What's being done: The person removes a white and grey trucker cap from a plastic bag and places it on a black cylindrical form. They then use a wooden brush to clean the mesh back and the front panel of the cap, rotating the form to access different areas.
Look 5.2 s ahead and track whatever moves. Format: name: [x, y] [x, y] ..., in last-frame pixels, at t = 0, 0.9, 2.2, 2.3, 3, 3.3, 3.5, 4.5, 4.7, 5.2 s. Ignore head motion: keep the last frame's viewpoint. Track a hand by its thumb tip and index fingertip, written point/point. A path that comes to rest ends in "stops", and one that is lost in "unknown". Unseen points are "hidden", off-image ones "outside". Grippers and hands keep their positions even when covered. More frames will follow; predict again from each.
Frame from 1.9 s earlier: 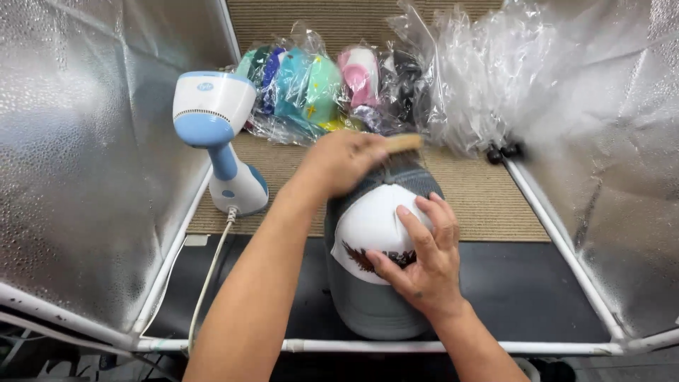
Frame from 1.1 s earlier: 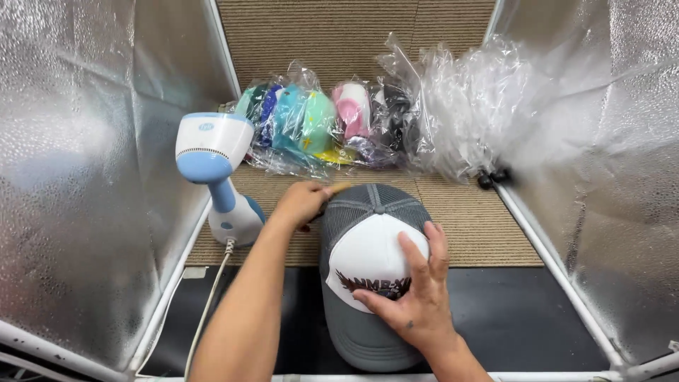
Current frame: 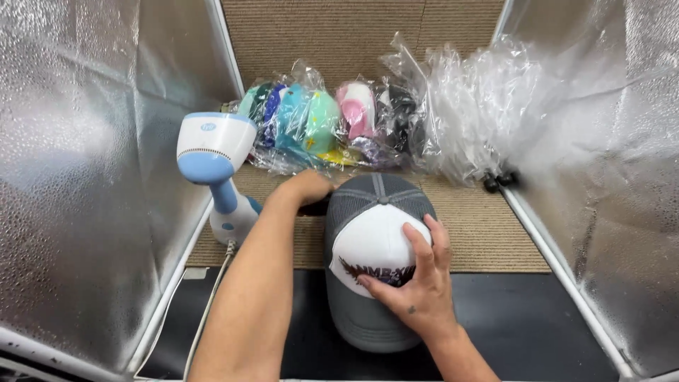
wooden brush: [315, 206] [340, 167] [389, 177] [374, 169] [358, 198] [311, 247] [319, 228] [313, 253] [333, 216] [348, 208]
left hand: [342, 184]/[327, 193] [342, 170]/[340, 175] [372, 179]/[375, 164] [364, 178]/[366, 169] [359, 223]/[355, 203] [310, 259]/[306, 268] [322, 260]/[307, 229] [311, 258]/[307, 240] [337, 252]/[322, 221] [346, 242]/[337, 212]
right hand: [364, 283]/[405, 233] [373, 281]/[401, 239] [374, 282]/[405, 233] [375, 281]/[405, 234] [369, 295]/[413, 241] stops

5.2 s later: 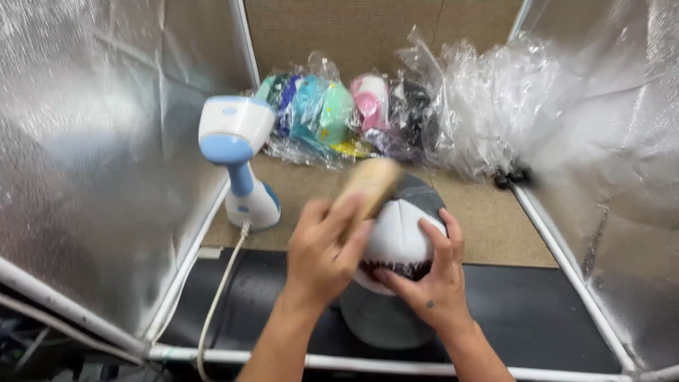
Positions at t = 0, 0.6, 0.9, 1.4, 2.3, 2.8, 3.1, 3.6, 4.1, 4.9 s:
wooden brush: [364, 192] [324, 174] [388, 178] [417, 175] [453, 203] [464, 246] [468, 237] [432, 161] [450, 208] [393, 177]
left hand: [360, 225]/[353, 196] [320, 196]/[314, 174] [377, 201]/[345, 160] [425, 261]/[405, 233] [378, 172]/[384, 168] [369, 177]/[372, 179] [370, 178]/[372, 178] [366, 177]/[369, 174] [366, 178]/[370, 178] [365, 177]/[360, 182]
right hand: [382, 278]/[424, 226] [415, 250]/[429, 231] [404, 200]/[401, 179] [421, 171]/[419, 176] [457, 203]/[448, 190] [472, 251]/[472, 233] [472, 245]/[471, 230] [435, 169]/[436, 162] [422, 185]/[427, 197] [402, 167]/[395, 157]

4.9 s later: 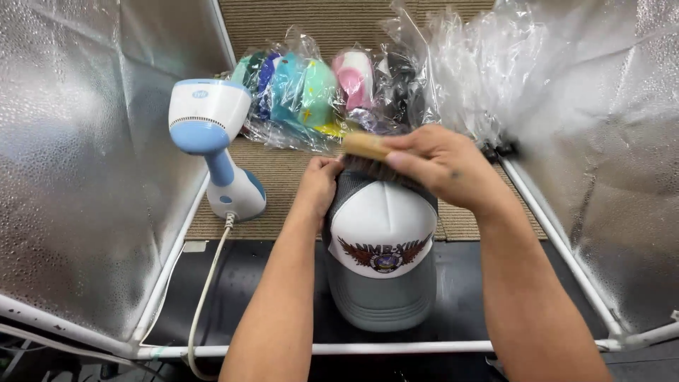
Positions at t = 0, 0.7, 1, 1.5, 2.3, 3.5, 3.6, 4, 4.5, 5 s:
wooden brush: [377, 155] [397, 141] [405, 143] [459, 200] [382, 144] [372, 167] [393, 144] [385, 148] [412, 150] [455, 217]
right hand: [385, 145]/[377, 134] [407, 147]/[400, 147] [421, 149]/[413, 143] [466, 202]/[463, 191] [398, 146]/[391, 133] [404, 140]/[407, 146] [402, 151]/[405, 160] [405, 143]/[401, 138] [432, 163]/[427, 150] [464, 224]/[466, 206]

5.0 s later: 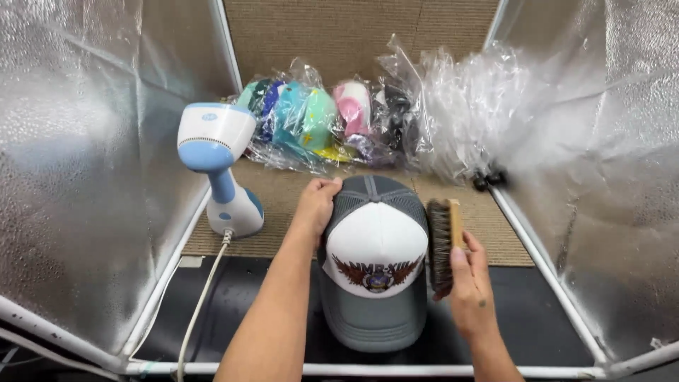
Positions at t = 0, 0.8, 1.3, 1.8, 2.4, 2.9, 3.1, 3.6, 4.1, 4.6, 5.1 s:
wooden brush: [447, 243] [407, 169] [413, 170] [337, 165] [311, 204] [318, 196] [342, 196] [308, 237] [307, 225] [314, 209] [357, 177]
left hand: [338, 180]/[338, 191] [343, 181]/[341, 187] [343, 181]/[331, 179] [346, 176]/[342, 171] [332, 184]/[316, 187] [316, 202]/[307, 199] [338, 220]/[333, 191] [311, 255]/[301, 241] [312, 242]/[302, 230] [321, 228]/[311, 198] [357, 196]/[362, 172]
right hand: [454, 250]/[456, 233] [401, 178]/[395, 177] [410, 180]/[417, 176] [377, 233]/[394, 206] [378, 246]/[393, 214] [377, 249]/[400, 219] [376, 247]/[400, 219] [383, 247]/[401, 220] [389, 244]/[401, 222] [375, 254]/[401, 218] [375, 252]/[401, 221]

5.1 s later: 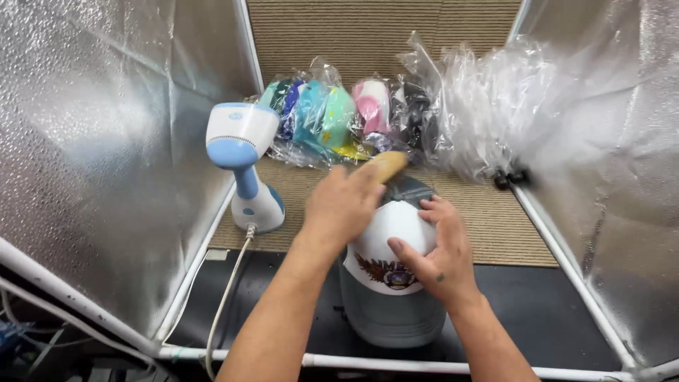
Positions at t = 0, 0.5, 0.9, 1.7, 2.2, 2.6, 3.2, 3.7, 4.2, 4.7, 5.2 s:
wooden brush: [379, 174] [399, 174] [369, 163] [405, 186] [341, 209] [331, 218] [367, 219] [412, 246] [383, 297] [349, 271] [344, 262]
left hand: [378, 193]/[383, 169] [391, 184]/[393, 168] [370, 173]/[365, 162] [393, 201]/[391, 185] [351, 234]/[338, 205] [333, 238]/[318, 215] [372, 254]/[341, 207] [399, 269]/[373, 217] [350, 293]/[367, 272] [323, 265]/[339, 252] [325, 266]/[336, 246]
right hand: [396, 248]/[422, 218] [395, 248]/[422, 220] [395, 246]/[422, 219] [398, 246]/[423, 219] [399, 246]/[423, 219] [416, 219]/[421, 217] [390, 181]/[400, 184] [392, 181]/[378, 175] stops

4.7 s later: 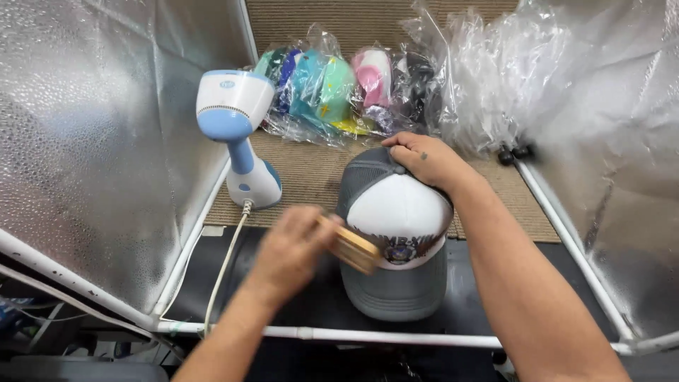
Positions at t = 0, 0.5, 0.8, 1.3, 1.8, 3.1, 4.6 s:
wooden brush: [348, 244] [344, 236] [351, 219] [381, 198] [414, 211] [387, 281] [341, 163]
left hand: [321, 238]/[338, 225] [323, 239]/[334, 219] [343, 234]/[342, 200] [382, 225]/[350, 179] [404, 240]/[382, 188] [357, 264]/[388, 262] [351, 178]/[332, 165]

